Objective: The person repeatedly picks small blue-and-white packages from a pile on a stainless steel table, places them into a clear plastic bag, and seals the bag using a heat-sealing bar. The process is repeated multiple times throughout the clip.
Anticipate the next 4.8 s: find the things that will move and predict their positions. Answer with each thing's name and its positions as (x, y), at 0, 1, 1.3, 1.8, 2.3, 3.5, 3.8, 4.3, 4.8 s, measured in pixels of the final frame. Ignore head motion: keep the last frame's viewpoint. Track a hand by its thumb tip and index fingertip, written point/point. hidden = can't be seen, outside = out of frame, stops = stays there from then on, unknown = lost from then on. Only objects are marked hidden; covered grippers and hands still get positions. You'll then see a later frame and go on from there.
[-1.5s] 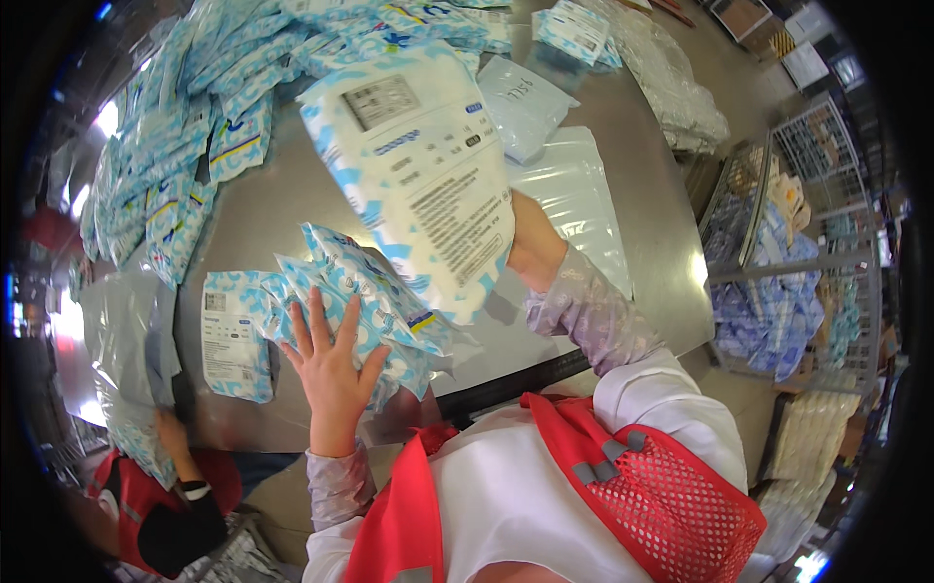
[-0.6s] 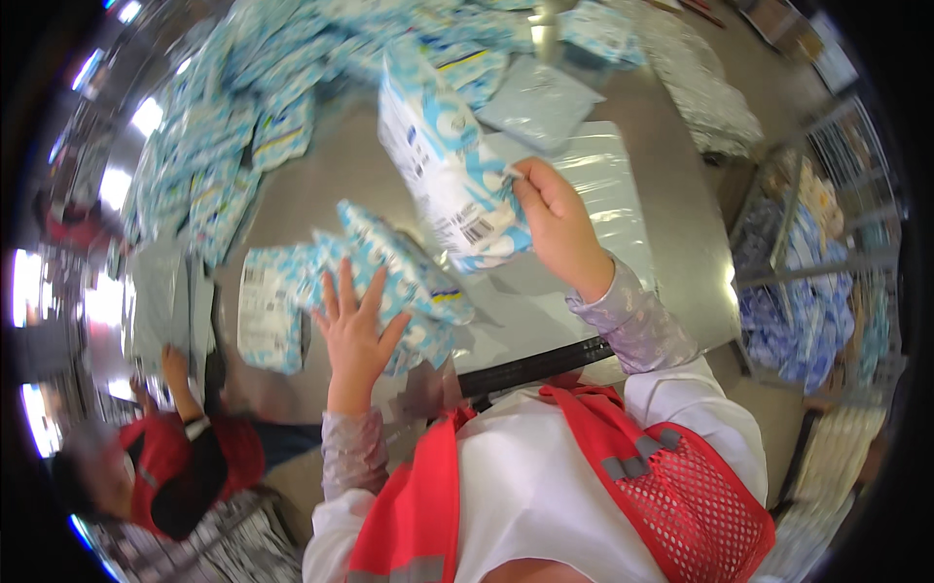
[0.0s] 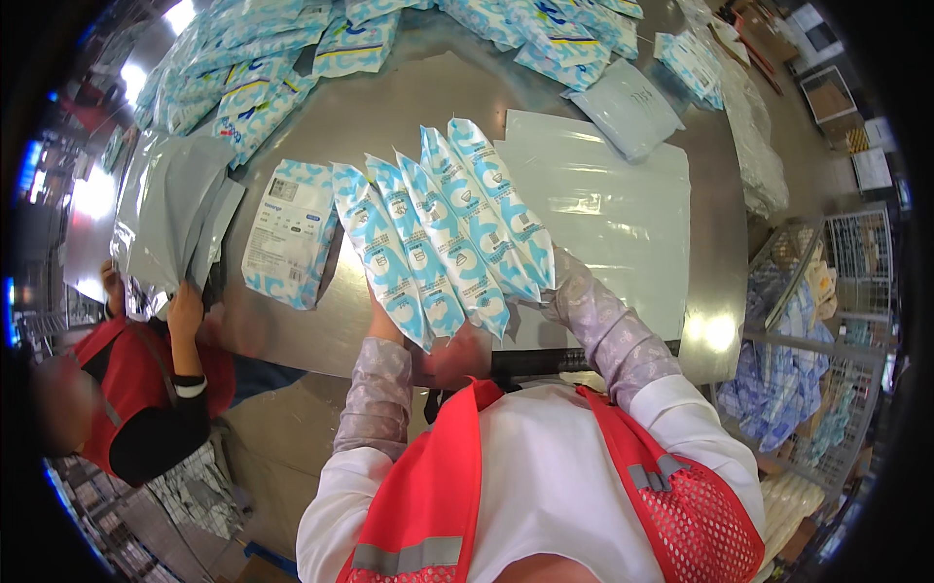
stack of blue-and-white packages: (441, 236) (640, 414) (634, 406) (654, 416) (706, 450) (651, 351) (652, 351) (630, 389) (656, 343)
blue-and-white package: (504, 201) (657, 380) (649, 370) (656, 376) (677, 404) (653, 352) (651, 354) (646, 391) hidden
grey plastic mailer bag: (598, 233) (598, 233) (595, 243) (600, 229) (634, 279) (616, 227) (611, 225) (601, 292) (617, 246)
left hand: (390, 242)/(395, 222) (549, 333)/(542, 324) (546, 324)/(540, 317) (575, 285)/(570, 273) (590, 346)/(593, 344) (552, 305)/(540, 284) (544, 295)/(530, 274) (529, 371)/(516, 349) (537, 315)/(541, 298)
right hand: (493, 224)/(489, 191) (653, 353)/(658, 330) (639, 326)/(643, 308) (649, 302)/(652, 296) (689, 341)/(694, 337) (654, 319)/(664, 300) (663, 301)/(672, 288) (648, 363)/(649, 351) (649, 319)/(655, 306)

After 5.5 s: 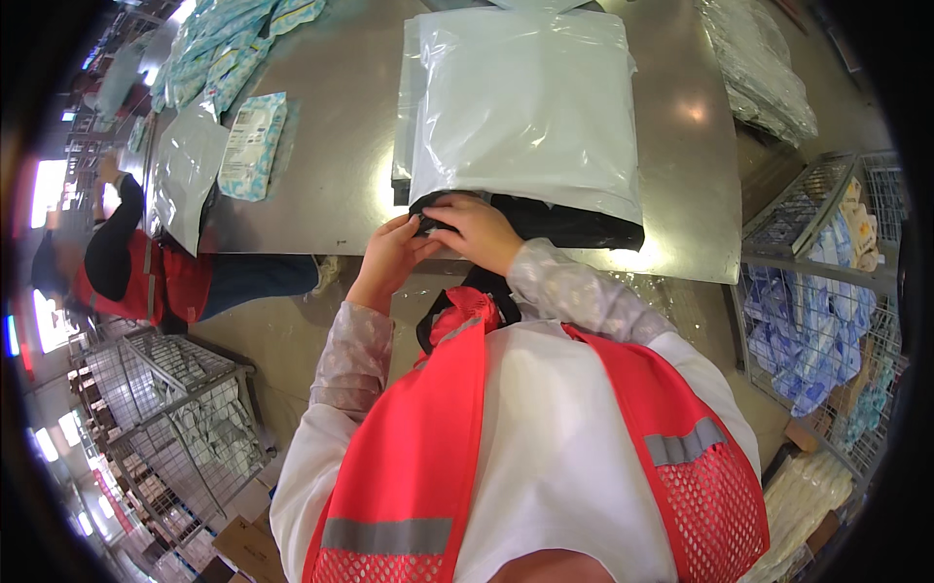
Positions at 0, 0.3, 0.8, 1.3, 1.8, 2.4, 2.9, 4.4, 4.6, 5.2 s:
stack of blue-and-white packages: (519, 193) (514, 206) (514, 206) (514, 206) hidden hidden (472, 159) hidden hidden hidden
grey plastic mailer bag: (525, 124) (520, 125) (523, 119) (524, 120) (526, 108) (516, 111) (520, 101) (523, 80) (513, 106) (510, 158)
left hand: (412, 217)/(424, 215) (413, 218)/(423, 217) (422, 206)/(434, 206) (405, 220)/(410, 221) (556, 185)/(561, 157) (522, 180)/(523, 164) (393, 130)/(394, 114) (312, 66)/(322, 57) (321, 89)/(330, 85) (407, 193)/(411, 208)
right hand: (438, 232)/(432, 213) (433, 229)/(439, 223) (445, 227)/(448, 224) (648, 375)/(652, 361) (627, 211)/(634, 199) (625, 223)/(629, 209) (646, 177)/(646, 160) (698, 110)/(694, 102) (685, 102)/(686, 107) (603, 192)/(601, 205)

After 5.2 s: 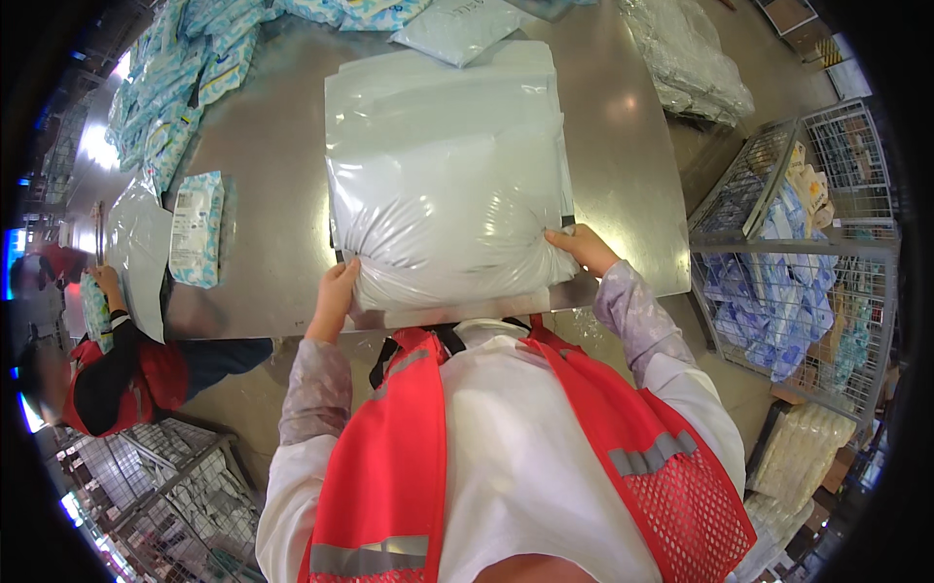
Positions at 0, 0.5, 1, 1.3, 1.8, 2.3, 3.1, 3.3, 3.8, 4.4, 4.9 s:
grey plastic mailer bag: (450, 211) (465, 201) (481, 176) (412, 230) (60, 175) hidden hidden hidden hidden hidden hidden
blue-and-white package with white label: (197, 229) (197, 229) (197, 229) (197, 229) (197, 229) (210, 231) (279, 211) (279, 211) (279, 211) (279, 211) hidden
blue-and-white logo package: hidden hidden hidden hidden hidden hidden (278, 107) (297, 92) outside (193, 215) (222, 253)
pair of blue-and-white logo packages: hidden hidden hidden hidden hidden outside outside outside outside (346, 23) (260, 136)
blue-and-white logo package: hidden hidden hidden hidden hidden outside outside outside outside (185, 161) (105, 202)
left hand: (353, 260)/(359, 273) (457, 252)/(443, 199) (431, 204)/(396, 179) (340, 293)/(368, 268) (50, 252)/(49, 244) (223, 248)/(214, 198) (258, 76)/(271, 83) (270, 73)/(281, 80) outside (180, 208)/(194, 205) (197, 255)/(204, 247)
right hand: (545, 232)/(546, 243) (479, 252)/(500, 199) (567, 189)/(569, 179) (543, 200)/(531, 184) (190, 106)/(191, 88) (359, 148)/(364, 119) (290, 74)/(303, 66) outside outside (370, 21)/(381, 15) (308, 120)/(301, 120)

